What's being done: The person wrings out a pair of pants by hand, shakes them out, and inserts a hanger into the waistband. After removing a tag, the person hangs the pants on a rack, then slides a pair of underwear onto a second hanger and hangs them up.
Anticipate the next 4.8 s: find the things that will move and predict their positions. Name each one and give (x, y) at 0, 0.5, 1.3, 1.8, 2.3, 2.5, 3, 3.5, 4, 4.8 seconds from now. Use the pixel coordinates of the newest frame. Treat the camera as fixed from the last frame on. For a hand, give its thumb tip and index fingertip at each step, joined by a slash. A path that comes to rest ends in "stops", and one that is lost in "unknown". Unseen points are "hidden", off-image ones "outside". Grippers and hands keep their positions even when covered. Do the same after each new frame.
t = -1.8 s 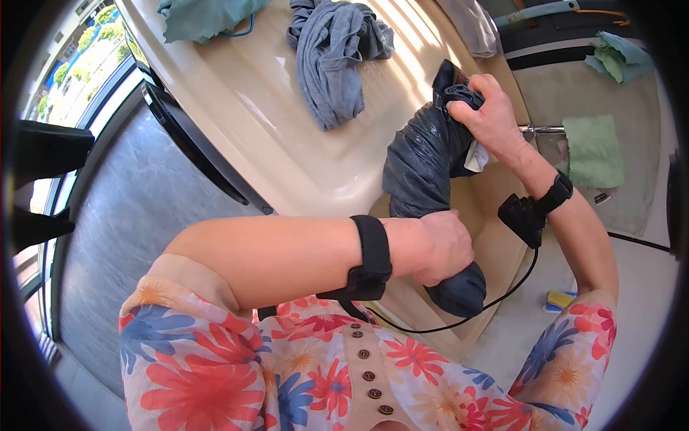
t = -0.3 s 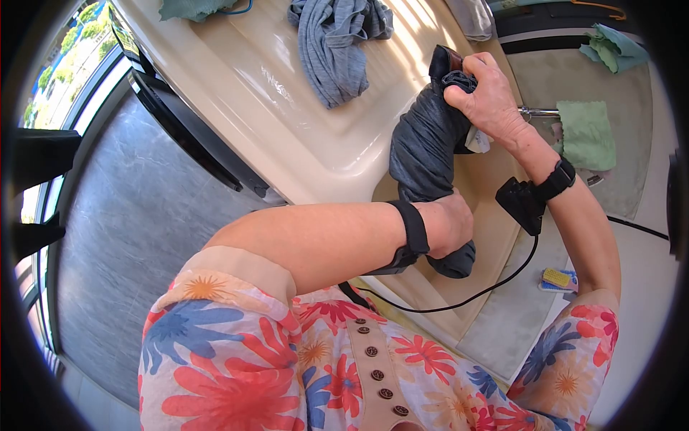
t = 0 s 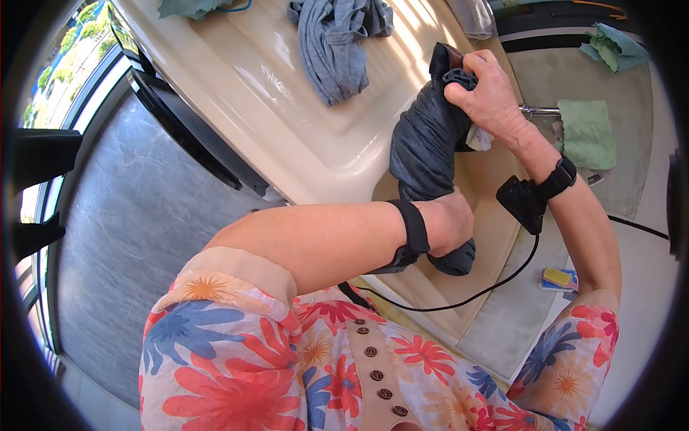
dark gray pants: (426, 151) (426, 152) (447, 156) (396, 247) outside (83, 358) hidden (57, 336) hidden hidden
white printed tag: (479, 138) (481, 139) (512, 165) (476, 273) hidden hidden hidden hidden hidden hidden
left hand: (433, 241)/(442, 233) (434, 241)/(443, 232) (420, 235)/(452, 230) (115, 206)/(158, 100) unknown
right hand: (452, 86)/(464, 72) (451, 85)/(464, 71) (529, 106)/(535, 96) (524, 239)/(522, 209) (291, 324)/(273, 289) (186, 331)/(171, 311) (72, 324)/(73, 318) unknown

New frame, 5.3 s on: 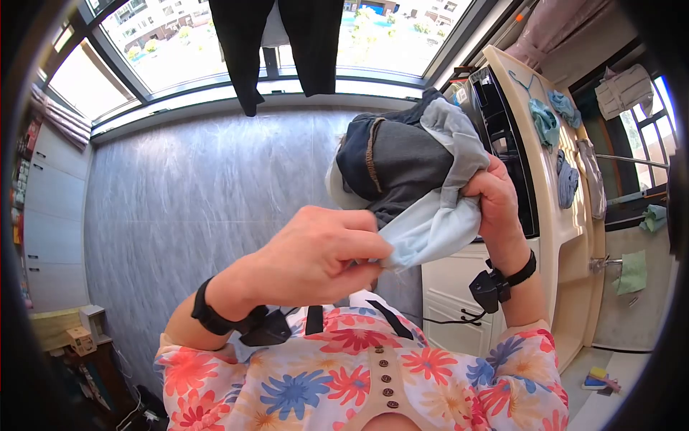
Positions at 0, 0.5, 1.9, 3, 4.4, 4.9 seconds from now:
dark gray pants: (407, 167) (400, 199) (408, 173) (411, 146) (392, 164) (378, 155)
white printed tag: hidden hidden (373, 230) (241, 188) (253, 54) (202, 51)
left hand: (375, 272)/(385, 260) (328, 170)/(337, 137) (435, 87)/(430, 82) (273, 158)/(271, 102) (239, 78)/(260, 57) (183, 71)/(206, 38)
right hand: (466, 191)/(449, 162) (474, 223)/(455, 195) (398, 242)/(422, 161) (543, 75)/(531, 67) (522, 143)/(522, 150) (525, 104)/(523, 111)

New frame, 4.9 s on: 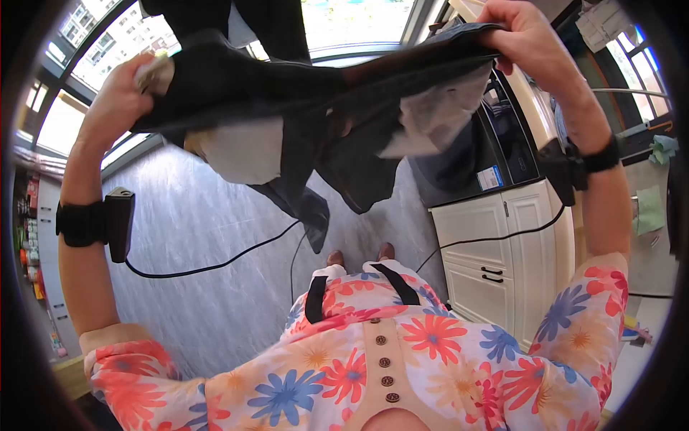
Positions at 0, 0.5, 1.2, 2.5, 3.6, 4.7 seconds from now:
dark gray pants: (323, 119) (397, 117) (308, 77) (346, 2) (355, 23) (321, 30)
blue clothes hanger: hidden (514, 31) (514, 31) (523, 17) (359, 9) (378, 13)
white printed tag: (154, 74) (175, 44) hidden outside outside (196, 10)
left hand: (142, 97)/(154, 63) (182, 58)/(181, 36) outside outside outside (206, 36)/outside
right hand: (472, 30)/(474, 39) (500, 74)/(501, 79) (549, 59)/(550, 57) (521, 17)/(516, 8) outside/(418, 10) outside/(388, 14)

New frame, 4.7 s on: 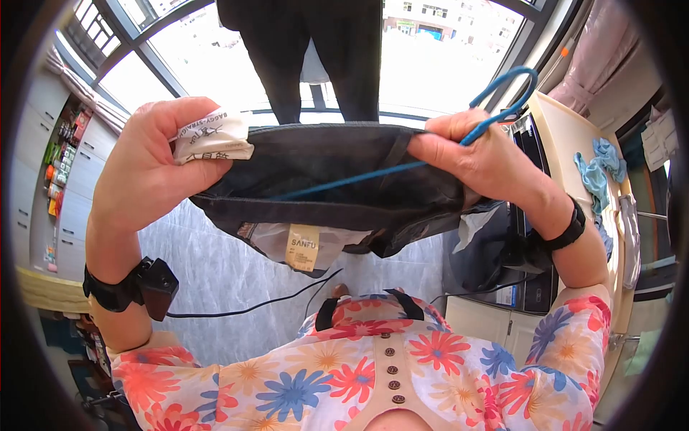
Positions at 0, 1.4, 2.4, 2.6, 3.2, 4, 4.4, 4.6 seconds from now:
dark gray pants: (339, 194) (336, 219) (306, 228) (319, 233) (341, 226) (347, 230) stops
blue clothes hanger: (420, 164) (391, 170) (355, 186) (359, 194) (370, 185) (387, 199) (392, 206) (389, 206)
white printed tag: (212, 138) (292, 157) (275, 167) (262, 177) (230, 204) (236, 174) (227, 164) (224, 168)
left hand: (223, 171)/(237, 124) (239, 199)/(247, 188) (198, 201)/(210, 177) (233, 200)/(246, 175) (183, 204)/(174, 208) (203, 196)/(204, 176) (194, 191)/(188, 172) (192, 183)/(176, 169)
right hand: (414, 146)/(433, 161) (410, 144)/(425, 161) (379, 158)/(400, 174) (381, 168)/(403, 182) (396, 159)/(418, 179) (412, 175)/(440, 195) (413, 183)/(440, 199) (413, 181)/(440, 198)

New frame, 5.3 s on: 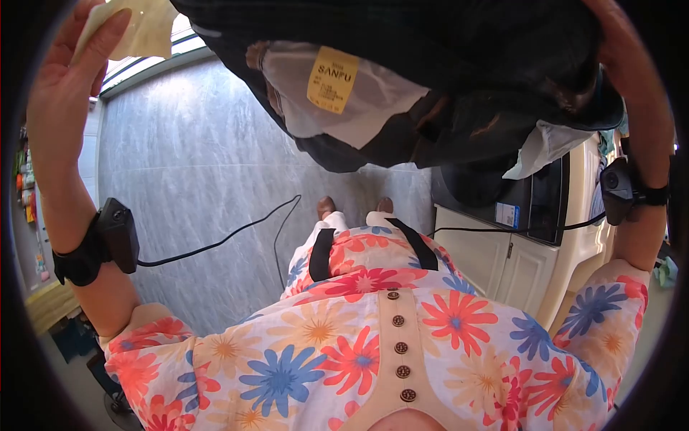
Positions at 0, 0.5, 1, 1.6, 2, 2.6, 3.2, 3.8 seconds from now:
dark gray pants: (420, 75) (520, 130) (567, 180) (530, 153) (524, 118) (482, 110) (488, 49) (458, 128)
blue clothes hanger: (509, 94) (520, 89) (571, 158) (547, 119) (559, 94) (526, 91) (546, 110) (487, 109)
white printed tag: (135, 27) outside (595, 163) stops
right hand: outside (539, 70)/(533, 88) (578, 148)/(570, 159) (557, 103)/(553, 119) (574, 71)/(557, 73) (543, 74)/(537, 89) (576, 87)/(581, 105) (496, 73)/(493, 86)

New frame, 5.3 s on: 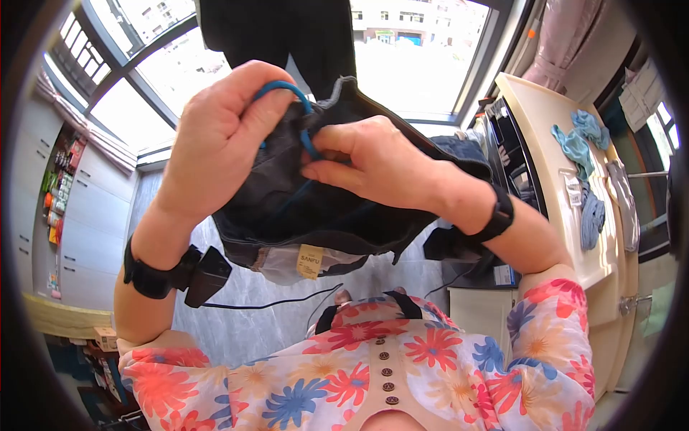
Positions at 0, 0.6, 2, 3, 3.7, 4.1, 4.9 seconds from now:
dark gray pants: (334, 210) (342, 173) (268, 183) (280, 164) (301, 171) (290, 178) (278, 171)
blue clothes hanger: (310, 156) (316, 139) (327, 127) (335, 107) (323, 136) (300, 128) (242, 115)
left hand: (287, 103)/(292, 96) (284, 64)/(295, 51) (186, 205)/(189, 198) (188, 157)/(203, 161) (215, 174)/(214, 152) (277, 148)/(261, 146) (215, 135)/(203, 135)
right hand: (319, 168)/(329, 156) (448, 121)/(445, 110) (320, 107)/(346, 126) (332, 93)/(345, 112) (316, 119)/(331, 136) (316, 135)/(322, 135) (403, 148)/(390, 122)

